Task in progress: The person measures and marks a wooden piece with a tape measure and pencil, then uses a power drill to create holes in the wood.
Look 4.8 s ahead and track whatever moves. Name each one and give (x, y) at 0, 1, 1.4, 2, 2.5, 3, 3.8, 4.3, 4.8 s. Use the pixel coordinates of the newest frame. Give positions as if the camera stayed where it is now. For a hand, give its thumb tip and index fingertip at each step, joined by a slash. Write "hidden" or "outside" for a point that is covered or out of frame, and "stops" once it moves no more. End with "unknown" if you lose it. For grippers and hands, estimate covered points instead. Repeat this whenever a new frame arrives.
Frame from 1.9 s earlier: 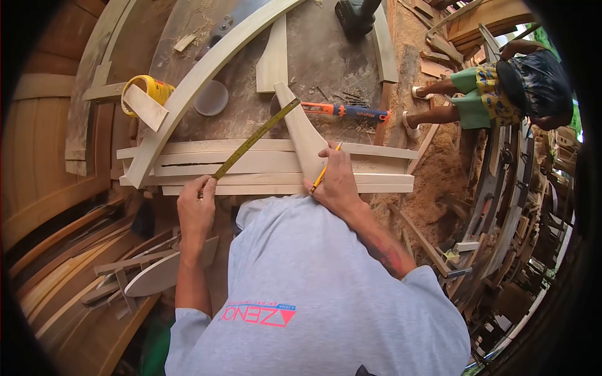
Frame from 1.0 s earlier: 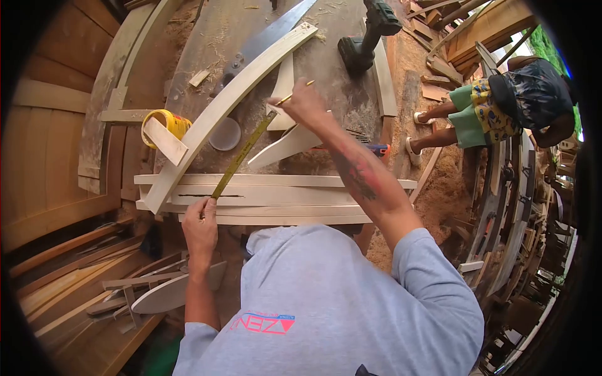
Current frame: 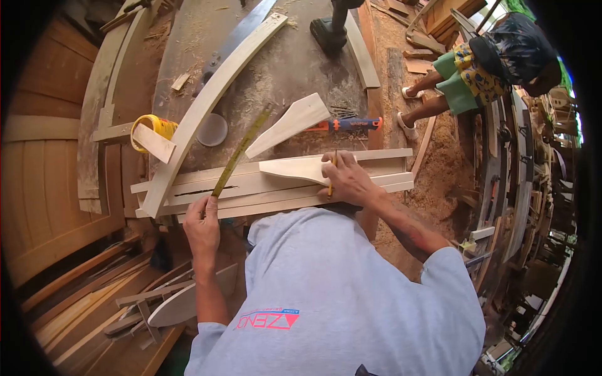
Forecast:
yellow tape measure: (237, 155) (298, 169) (300, 170) (304, 167) (340, 158) (299, 147) (284, 191) stops
yellow pencil: (332, 175) (393, 201) (376, 187) (366, 181) (347, 162) (330, 179) (344, 181) (338, 184) (336, 183)
tapered wooden piece: (301, 169) (322, 174) (322, 174) (322, 174) (320, 146) (311, 152) (314, 175) stops
left hand: (212, 197)/(209, 196) (257, 173)/(252, 171) (258, 176)/(253, 174) (262, 181)/(256, 176) (306, 180)/(298, 188) (266, 175)/(260, 180) (254, 223)/(250, 225) stops
right hand: (322, 190)/(328, 169) (387, 175)/(379, 169) (359, 175)/(368, 164) (345, 176)/(359, 169) (330, 151)/(344, 143) (316, 180)/(329, 169) (327, 167)/(326, 162) (319, 171)/(322, 168) (319, 171)/(322, 169)

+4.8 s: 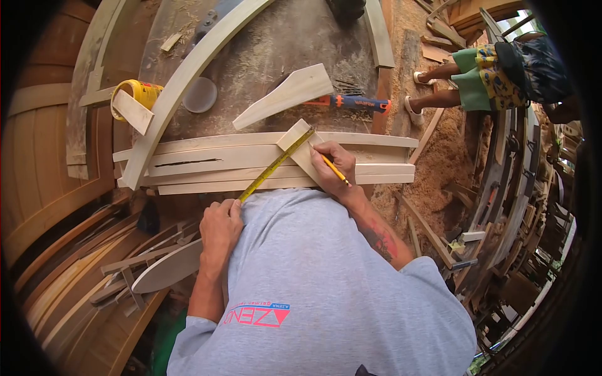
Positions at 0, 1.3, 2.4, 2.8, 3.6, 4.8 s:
yellow tape measure: (271, 169) (252, 164) (253, 160) stops
yellow pencil: (331, 166) (357, 181) (357, 160) (352, 165) (345, 166) (340, 164)
tapered wooden piece: (306, 155) (328, 166) (322, 163) stops
left hand: (236, 200)/(233, 201) (204, 173)/(201, 171) (204, 168)/(200, 167) (206, 167)/(202, 167) (202, 166)/(198, 167) (202, 166)/(198, 164)
right hand: (314, 150)/(316, 149) (347, 164)/(336, 160) (335, 150)/(334, 148) (330, 155)/(331, 154) (325, 162)/(328, 162) (322, 159)/(324, 158)

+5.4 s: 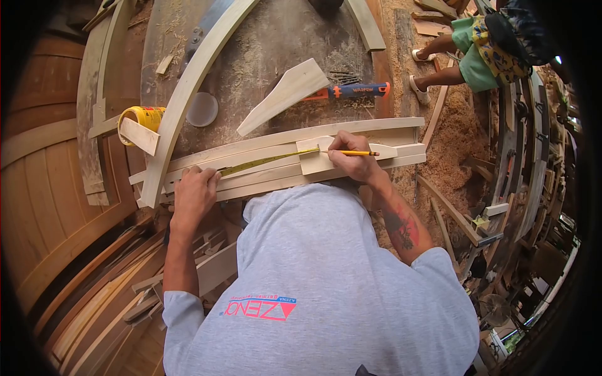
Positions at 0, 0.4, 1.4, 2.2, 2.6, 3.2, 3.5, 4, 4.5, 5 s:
yellow tape measure: (262, 161) (262, 161) (262, 160) (257, 151) (258, 151) (257, 150) (258, 151) (260, 115) (270, 97) (267, 96)
yellow pencil: (352, 152) (351, 152) (349, 153) (349, 153) (348, 152) (350, 151) (360, 144) (378, 129) (364, 105) (332, 67)
left hand: (217, 173)/(213, 175) (217, 174)/(213, 173) (217, 174)/(213, 174) (213, 171)/(209, 170) (213, 171)/(210, 170) (212, 171)/(209, 169) (213, 172)/(210, 170) (222, 145)/(219, 148) (231, 120)/(227, 123) (230, 120)/(227, 124)
right hand: (332, 152)/(335, 151) (330, 151)/(334, 151) (329, 151)/(333, 150) (327, 150)/(332, 151) (326, 150)/(331, 151) (328, 150)/(331, 152) (338, 140)/(339, 141) (357, 110)/(351, 106) (346, 81)/(333, 83) (311, 71)/(311, 71)

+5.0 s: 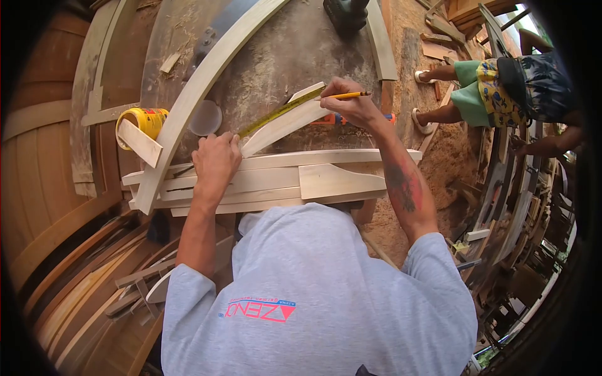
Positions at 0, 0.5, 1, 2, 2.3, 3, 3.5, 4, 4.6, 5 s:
yellow tape measure: (275, 115) (273, 114) (265, 114) (260, 104) (252, 105) (260, 201) (247, 209) (265, 217) (236, 283) (217, 286)
yellow pencil: (345, 96) (339, 95) (338, 95) (343, 88) (320, 107) (322, 194) (313, 184) (317, 198) (284, 271) (240, 275)
tapered wooden piece: (292, 119) (289, 119) (288, 118) (293, 116) (288, 119) (271, 155) stops
left hand: (235, 136)/(231, 138) (235, 135)/(230, 136) (228, 136)/(225, 137) (220, 135)/(216, 137) (210, 145)/(207, 145) (230, 234)/(230, 233) (222, 233)/(220, 233) (242, 246)/(242, 244) (246, 282)/(252, 275) (228, 282)/(231, 277)
right hand: (324, 98)/(324, 96) (319, 98)/(323, 97) (319, 97)/(323, 97) (318, 82)/(321, 77) (318, 121)/(314, 92) (298, 195)/(320, 178) (296, 175)/(308, 172) (301, 186)/(310, 187) (270, 278)/(263, 259) (229, 284)/(240, 272)

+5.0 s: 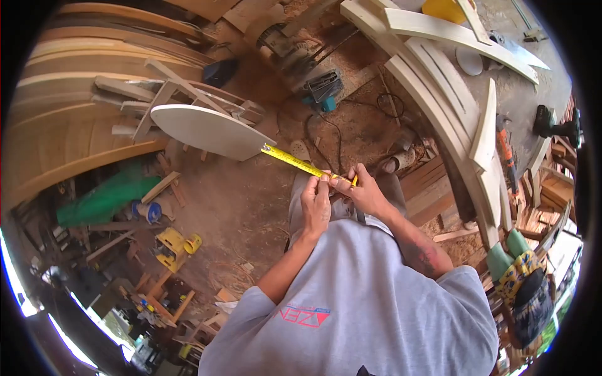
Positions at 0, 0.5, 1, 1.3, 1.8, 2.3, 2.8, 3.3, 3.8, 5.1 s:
yellow tape measure: (303, 165) (282, 142) (273, 119) (279, 118) (281, 121) (281, 124) (280, 125) (279, 121) (281, 122) (291, 163)
yellow pencil: (355, 180) (314, 151) (284, 119) (285, 119) (285, 121) (286, 122) (285, 122) (285, 118) (287, 117) (298, 168)
left hand: (324, 174)/(329, 173) (293, 144)/(299, 147) (283, 116)/(283, 115) (293, 125)/(290, 119) (308, 143)/(307, 134) (301, 145)/(299, 139) (299, 135)/(293, 124) (256, 107)/(245, 114) (246, 115)/(236, 128) (291, 150)/(297, 143)
right hand: (334, 177)/(351, 178) (302, 149)/(315, 149) (279, 118)/(285, 117) (278, 117)/(285, 118) (279, 119)/(286, 119) (280, 119)/(286, 123) (279, 119)/(286, 123) (279, 115)/(284, 119) (278, 115)/(284, 118) (291, 159)/(303, 161)

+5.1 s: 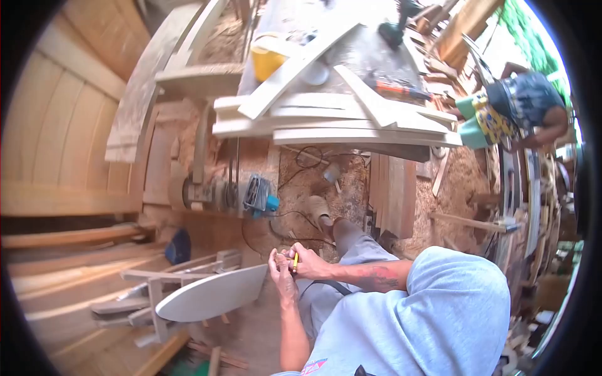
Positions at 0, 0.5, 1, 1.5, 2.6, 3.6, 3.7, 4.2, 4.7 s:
yellow tape measure: (288, 263) (379, 223) (377, 120) (354, 121) (354, 119) (352, 114) stops
yellow pencil: (295, 261) (394, 212) (414, 114) (422, 112) (408, 117) (404, 117) stops
left hand: (279, 254)/(278, 247) (397, 230)/(370, 206) (357, 131)/(348, 130) (327, 126)/(321, 130) (327, 124)/(322, 125) (324, 114)/(320, 114) stops
right hand: (285, 260)/(294, 254) (384, 216)/(390, 207) (407, 105)/(414, 109) (408, 98)/(413, 108) (393, 117)/(392, 116) (390, 115)/(391, 115) (389, 115)/(389, 115) stops

